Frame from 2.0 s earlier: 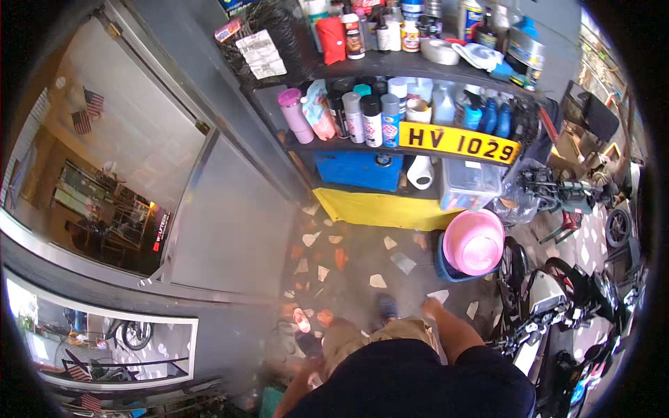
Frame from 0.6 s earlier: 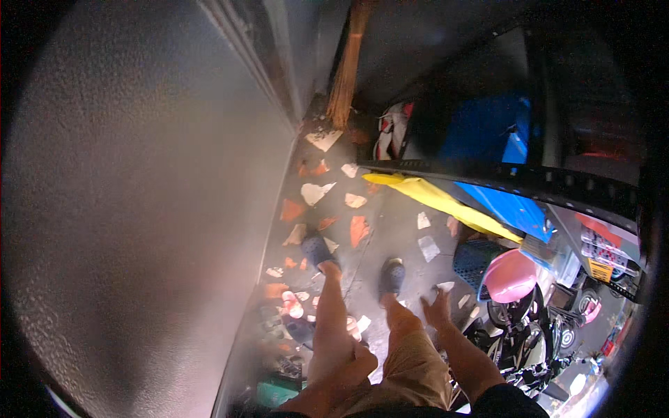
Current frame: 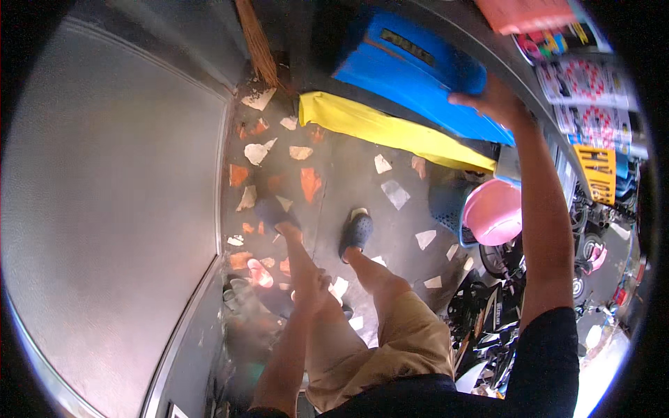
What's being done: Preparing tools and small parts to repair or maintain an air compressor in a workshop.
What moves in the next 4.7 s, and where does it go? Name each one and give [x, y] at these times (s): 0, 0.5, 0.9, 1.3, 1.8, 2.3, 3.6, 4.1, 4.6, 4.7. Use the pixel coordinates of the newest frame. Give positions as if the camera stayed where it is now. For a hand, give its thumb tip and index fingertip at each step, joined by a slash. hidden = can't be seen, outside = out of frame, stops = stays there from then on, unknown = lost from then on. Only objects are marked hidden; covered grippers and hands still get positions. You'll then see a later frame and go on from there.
blue metal toolbox: [418, 78] [434, 78] [435, 113] [422, 144] [414, 151] [481, 114] [493, 118] stops
left hand: [335, 277]/[328, 273] [366, 167]/[363, 157] [434, 123]/[432, 112] [408, 174]/[406, 149] [399, 190]/[397, 165] [431, 77]/[428, 73] [388, 292]/[382, 265] [450, 184]/[434, 170] [471, 166]/[457, 136] [576, 105]/[572, 50]
right hand: [456, 100]/[472, 67] [467, 122]/[466, 106] [463, 164]/[466, 151] [445, 209]/[451, 185] [430, 220]/[435, 194] [467, 127]/[464, 122] [382, 325]/[380, 321] [450, 310]/[447, 309] [502, 264]/[499, 263] [507, 252]/[504, 251]

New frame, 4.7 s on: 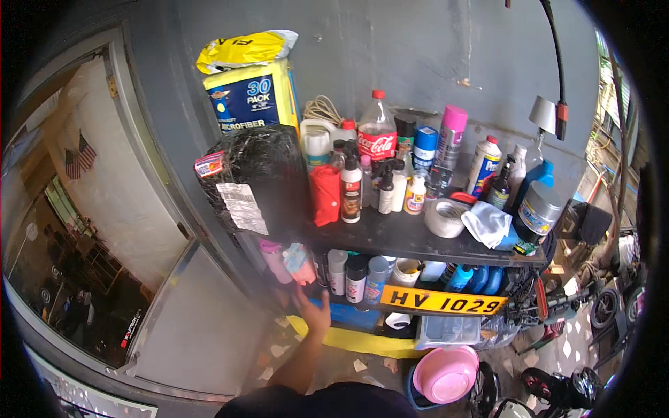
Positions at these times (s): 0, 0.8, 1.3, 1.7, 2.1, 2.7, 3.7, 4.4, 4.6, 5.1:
left hand: [328, 293]/[300, 283] [349, 254]/[312, 245] unknown
right hand: [442, 398]/[442, 398] outside outside outside outside unknown

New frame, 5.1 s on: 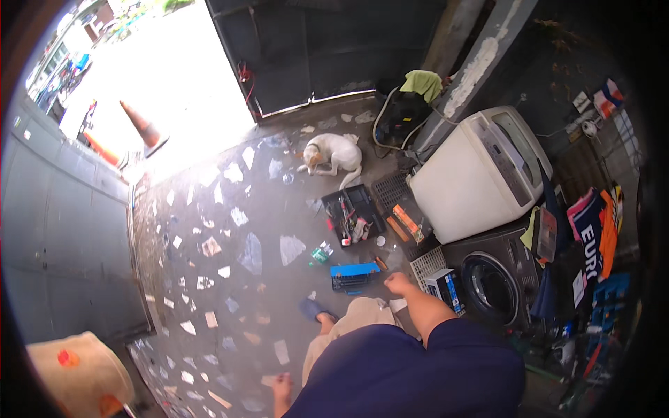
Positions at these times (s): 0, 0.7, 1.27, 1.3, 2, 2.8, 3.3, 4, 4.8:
left hand: [286, 377]/[285, 375] [257, 298]/[256, 290] [185, 235]/[185, 237] [189, 236]/[189, 238] [225, 317]/[232, 319] [240, 365]/[245, 363] [186, 395]/[192, 395] outside outside
right hand: [387, 283]/[390, 282] [366, 281]/[369, 285] [295, 166]/[296, 169] [293, 165]/[294, 167] [203, 191]/[206, 192] [172, 287]/[172, 287] [140, 356]/[142, 353] [139, 361]/[140, 360] [123, 405]/[127, 404]

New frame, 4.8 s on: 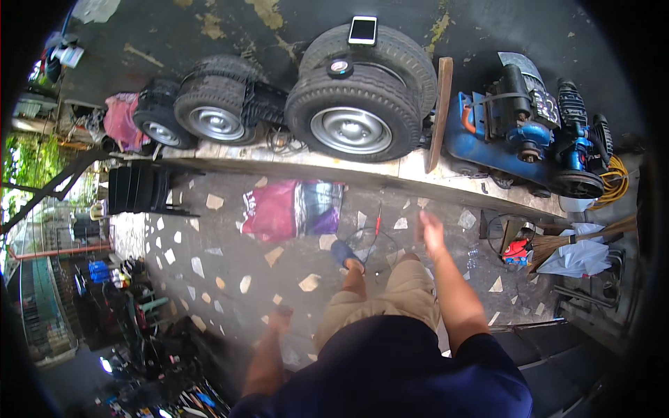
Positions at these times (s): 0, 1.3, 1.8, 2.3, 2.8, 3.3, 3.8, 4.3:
black tire with silver rim: [353, 117] [342, 149] [340, 144] [374, 110] [377, 105] stops
roll of black tape: [340, 68] [301, 143] [288, 132] [327, 69] [336, 67] [346, 65] stops
wooden plank: [440, 113] [440, 113] [440, 113] [440, 113] [440, 113] [453, 124] [448, 192] [471, 230]
left hand: [292, 309]/[292, 305] [320, 134]/[302, 122] [301, 126]/[289, 117] [342, 63]/[325, 59] [351, 68]/[331, 57] [430, 155]/[430, 147] [435, 142]/[429, 144] [428, 140]/[424, 142]
right hand: [423, 213]/[420, 217] [375, 176]/[380, 159] [409, 166]/[404, 158] [419, 226]/[423, 221] [428, 186]/[431, 187] [436, 195]/[442, 197] [469, 285]/[472, 287] [491, 302]/[498, 309]

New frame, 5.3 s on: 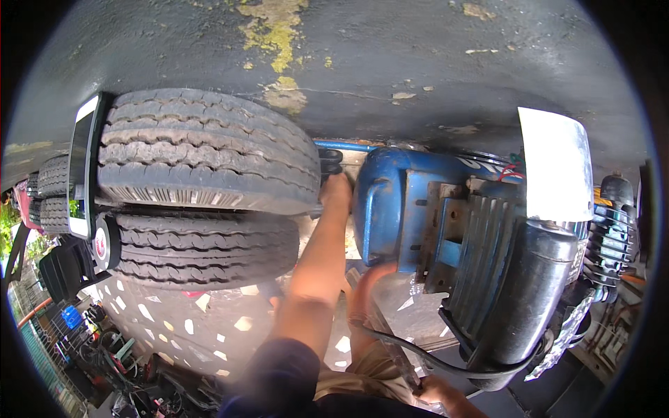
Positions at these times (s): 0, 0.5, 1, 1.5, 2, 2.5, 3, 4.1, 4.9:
wooden plank: [385, 334] [392, 328] [397, 328] [377, 284] [364, 277] [326, 277] [305, 220] [297, 239] [297, 239]
handful of small metal bolts and fittings: hidden hidden [335, 210] [316, 260] [304, 293] [274, 312] [267, 312] [377, 286] [386, 292]
left hand: [342, 183]/[343, 184] [345, 172]/[346, 173] [341, 206]/[335, 199] [317, 265]/[317, 244] [310, 296]/[304, 276] [282, 313]/[284, 301] [273, 308]/[272, 302] [374, 289]/[376, 275] [379, 280]/[384, 283]
right hand: [414, 393]/[422, 394] [416, 392]/[424, 393] [427, 375]/[434, 373] [434, 322]/[433, 308] [400, 313]/[403, 313] [328, 321]/[331, 318] [280, 246]/[288, 256] [384, 287]/[386, 282] [390, 294]/[393, 287]

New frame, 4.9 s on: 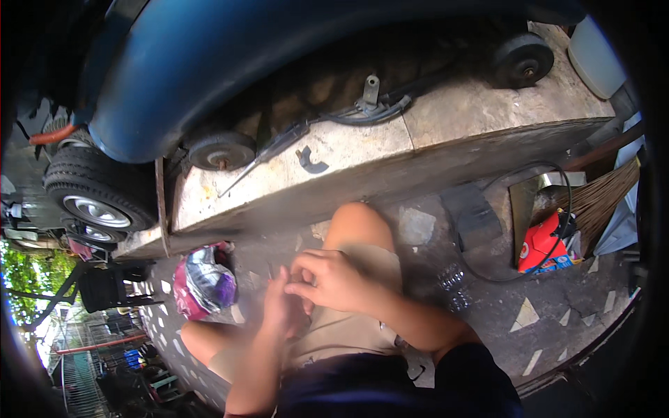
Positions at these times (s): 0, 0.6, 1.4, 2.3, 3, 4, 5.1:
handful of small metal bolts and fittings: [296, 289] [299, 291] [304, 282] [256, 289] [210, 213] [212, 182] hidden
left hand: [282, 266]/[304, 277] [286, 274]/[301, 297] [294, 276]/[313, 289] [241, 280]/[244, 273] [213, 215]/[209, 203] [215, 198]/[202, 180] [254, 414]/[260, 397]
right hand: [292, 290]/[302, 278] [303, 287]/[307, 279] [310, 276]/[323, 276] [261, 131]/[246, 128] [287, 118]/[280, 110] [224, 187]/[211, 179] outside

